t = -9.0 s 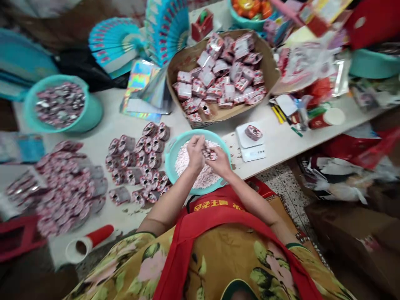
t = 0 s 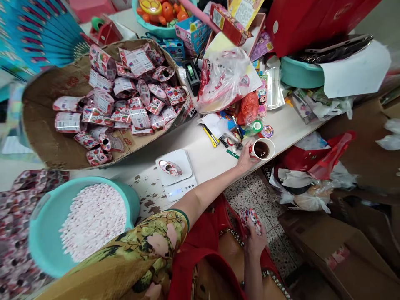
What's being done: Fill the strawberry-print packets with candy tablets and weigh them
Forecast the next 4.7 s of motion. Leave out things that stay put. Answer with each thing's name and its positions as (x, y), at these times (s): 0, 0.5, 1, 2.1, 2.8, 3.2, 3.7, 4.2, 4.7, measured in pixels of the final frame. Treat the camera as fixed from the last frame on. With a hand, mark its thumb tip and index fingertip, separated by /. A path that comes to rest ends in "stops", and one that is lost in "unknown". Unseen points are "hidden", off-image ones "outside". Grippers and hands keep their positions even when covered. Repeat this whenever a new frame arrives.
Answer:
red and white paper cup: (261, 150) (264, 143) stops
strawberry-print packet: (170, 168) (170, 168) (170, 168) (170, 168) outside (24, 179) (33, 181) stops
strawberry-print packet: (252, 221) (241, 219) (187, 215) (162, 223) (155, 221) (147, 227) (154, 197) (69, 234) (65, 241)
left hand: (262, 159)/(253, 140) (217, 207)/(229, 198) outside (112, 198)/(118, 185) outside (44, 173)/(41, 170) (87, 224)/(90, 211) (8, 215)/(61, 212) (65, 220)/(76, 222)
right hand: (249, 219)/(256, 216) (236, 208)/(242, 203) (181, 215)/(194, 205) (151, 227)/(168, 212) (143, 225)/(165, 209) (134, 229)/(157, 212) (142, 203)/(158, 189) (54, 247)/(83, 225) (42, 271)/(74, 243)

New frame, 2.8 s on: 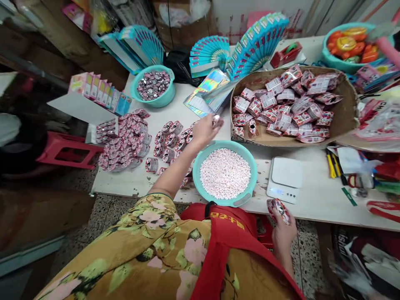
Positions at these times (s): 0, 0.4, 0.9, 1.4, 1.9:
strawberry-print packet: (216, 121) (202, 129) (212, 134) stops
strawberry-print packet: (278, 211) (278, 212) (297, 195) (252, 184) (239, 185)
left hand: (220, 127)/(216, 120) (215, 132)/(211, 128) (237, 180)/(237, 172) (248, 156)/(259, 169) (241, 172)/(240, 176)
right hand: (275, 208)/(284, 207) (273, 207)/(283, 205) (289, 194)/(298, 190) (251, 187)/(254, 183) (237, 195)/(243, 189)

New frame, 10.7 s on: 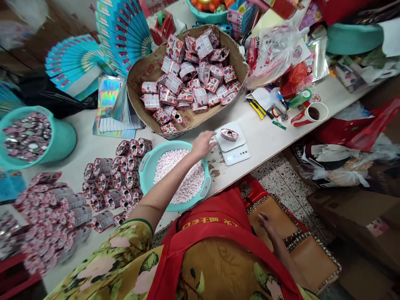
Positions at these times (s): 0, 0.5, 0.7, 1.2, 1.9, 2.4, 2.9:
strawberry-print packet: (229, 134) (226, 175) (207, 185) (200, 184) (230, 135) stops
strawberry-print packet: (177, 117) (177, 117) (177, 117) (177, 117) (177, 117) (180, 118) (231, 174)
left hand: (216, 143)/(218, 135) (227, 175)/(227, 164) (200, 165)/(210, 166) (194, 171)/(199, 169) (180, 168)/(182, 164) (184, 119)/(175, 114) (220, 172)/(221, 168)

